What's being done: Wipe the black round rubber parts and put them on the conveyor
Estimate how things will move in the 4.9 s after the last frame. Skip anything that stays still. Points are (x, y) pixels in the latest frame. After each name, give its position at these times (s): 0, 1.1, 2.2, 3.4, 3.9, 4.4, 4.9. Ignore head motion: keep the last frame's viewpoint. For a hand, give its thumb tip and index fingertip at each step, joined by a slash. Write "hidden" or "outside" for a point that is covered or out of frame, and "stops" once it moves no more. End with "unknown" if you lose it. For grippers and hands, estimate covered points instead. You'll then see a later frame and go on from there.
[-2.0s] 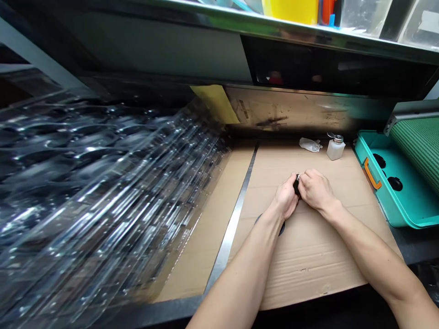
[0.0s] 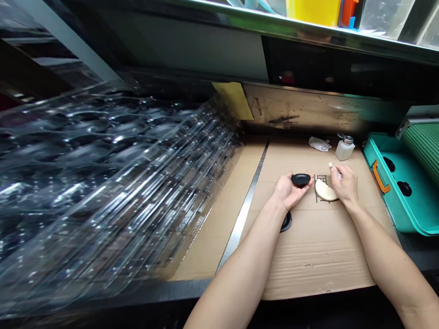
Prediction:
black round rubber part: (300, 180) (305, 181) (307, 182) (308, 183) (310, 183) (312, 184) (308, 182)
small white cloth: (334, 169) (340, 164) (347, 140) (313, 171) (314, 177) (317, 177) (313, 186)
left hand: (292, 172)/(305, 170) (297, 170)/(306, 170) (301, 169)/(311, 173) (305, 173)/(313, 175) stops
right hand: (333, 168)/(330, 168) (341, 164)/(341, 166) (353, 138)/(352, 140) (314, 177)/(313, 180) (315, 181)/(314, 181) (317, 181)/(316, 182) (314, 187)/(311, 187)

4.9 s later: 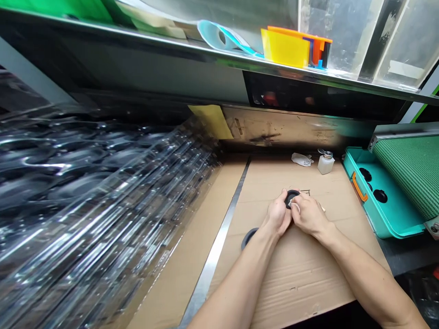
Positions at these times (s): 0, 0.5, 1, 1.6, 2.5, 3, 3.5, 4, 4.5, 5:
black round rubber part: (292, 198) (292, 201) (292, 199) (288, 200) (292, 199) (283, 193) (282, 199) (285, 195) stops
cream half-round sponge: (321, 207) (321, 207) (321, 207) (321, 207) (321, 207) (305, 191) (288, 191) (296, 195) (295, 192) (309, 182)
small white cloth: (294, 203) (295, 192) (295, 194) (311, 189) (330, 182) (337, 201) stops
left hand: (287, 190)/(298, 189) (287, 190)/(297, 190) (289, 189)/(296, 190) (288, 191)/(296, 191) (284, 190)/(297, 188) (274, 188)/(286, 184) (283, 188)/(293, 186) (282, 186)/(294, 184) (292, 189)/(301, 190) (281, 186)/(291, 187)
right hand: (297, 202)/(295, 203) (299, 193)/(298, 195) (296, 193)/(295, 196) (294, 200)/(293, 203) (327, 183)/(325, 185) (306, 203)/(303, 193) (289, 203)/(284, 194) (293, 203)/(295, 185) (296, 196)/(296, 185) (307, 187)/(309, 179)

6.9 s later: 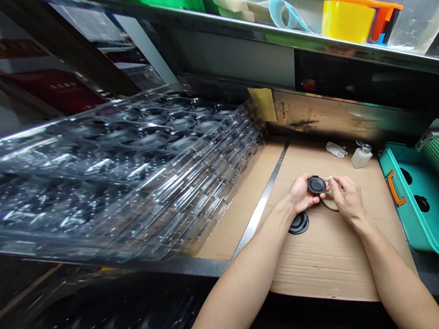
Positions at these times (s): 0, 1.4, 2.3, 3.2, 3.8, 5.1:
black round rubber part: (316, 186) (321, 199) (322, 202) (322, 198) (319, 186) (309, 169)
small white cloth: (332, 180) (332, 183) (331, 183) (348, 212) (359, 200) (365, 202)
left hand: (314, 174)/(326, 180) (334, 179)/(331, 202) (337, 181)/(334, 202) (326, 175)/(332, 198) (315, 172)/(329, 184) (303, 229)/(307, 207)
right hand: (332, 181)/(327, 180) (330, 193)/(333, 200) (331, 193)/(336, 198) (337, 192)/(336, 196) (355, 184)/(353, 187) (322, 202)/(325, 196)

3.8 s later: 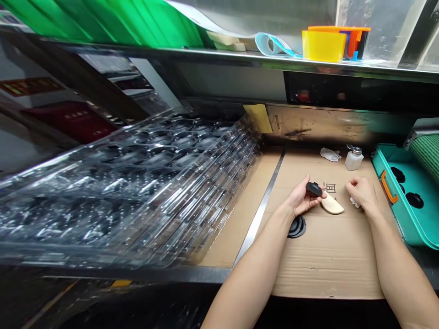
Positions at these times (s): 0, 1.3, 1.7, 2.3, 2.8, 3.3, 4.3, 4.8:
black round rubber part: (314, 189) (306, 173) stops
black round rubber part: (296, 226) (297, 224) (285, 207) stops
black round rubber part: hidden hidden outside outside (359, 163) (320, 186) stops
cream half-round sponge: (332, 204) (326, 199) (325, 201) (326, 200) (328, 199) (332, 180) (331, 184) (322, 192)
left hand: (310, 176)/(324, 187) (301, 232)/(304, 211) (286, 215)/(295, 195) outside (367, 154)/(367, 154) (314, 177)/(324, 176) stops
right hand: (350, 185)/(348, 188) (318, 204)/(322, 198) (317, 206)/(320, 199) unknown

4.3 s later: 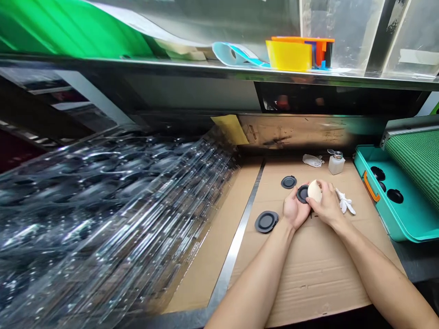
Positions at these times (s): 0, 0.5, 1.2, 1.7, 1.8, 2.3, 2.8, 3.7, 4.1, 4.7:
black round rubber part: (304, 194) (303, 193) (304, 196) (304, 198) (308, 194) (299, 193) (295, 190) (310, 204) (313, 204) (317, 205)
cream half-round sponge: (315, 191) (304, 201) (305, 194) (307, 193) (315, 184) (324, 186) (317, 206) stops
small white cloth: (345, 202) (345, 202) (345, 202) (345, 202) (345, 202) (345, 202) (337, 192) (313, 194) (314, 193) (317, 193)
left hand: (297, 186)/(307, 182) (299, 188)/(309, 184) (302, 188)/(309, 182) (302, 188)/(310, 182) (302, 187)/(311, 183) (291, 186)/(303, 182) (285, 183)/(299, 181) (305, 185)/(315, 206) (311, 186)/(317, 210) (312, 190)/(318, 212)
right hand: (310, 198)/(315, 181) (308, 198)/(304, 194) (309, 191)/(310, 186) (311, 191)/(312, 182) (311, 190)/(313, 181) (325, 184)/(326, 181) (337, 192)/(337, 191) (314, 196)/(313, 197) (315, 196)/(317, 200) (319, 198)/(319, 202)

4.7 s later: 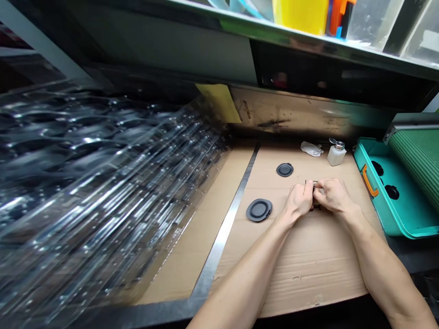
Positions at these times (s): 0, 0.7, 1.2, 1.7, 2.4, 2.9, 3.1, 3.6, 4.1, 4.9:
black round rubber part: (315, 196) (313, 197) (302, 188) (301, 182) (295, 180) (299, 182) (297, 182) (303, 182) (301, 188) (250, 203)
cream half-round sponge: (317, 197) (317, 197) (317, 197) (317, 197) (302, 180) (314, 172) (319, 175) (315, 182) (316, 181) (320, 182)
small white cloth: (316, 184) (317, 185) (325, 183) (334, 190) (344, 198) stops
left hand: (312, 179)/(316, 203) (311, 179)/(317, 196) (297, 181)/(311, 182) (295, 172)/(308, 170) (289, 174)/(299, 167) (293, 173)/(303, 172) (291, 172)/(300, 172) (319, 186)/(296, 161) (309, 183)/(303, 182) (259, 216)/(270, 189)
right hand: (318, 188)/(317, 192) (320, 189)/(318, 193) (319, 179)/(316, 181) (331, 179)/(328, 180) (302, 189)/(302, 178) (308, 184)/(306, 177) (316, 182)/(315, 175) (312, 190)/(310, 188) (314, 188)/(315, 185) (315, 187)/(317, 185)

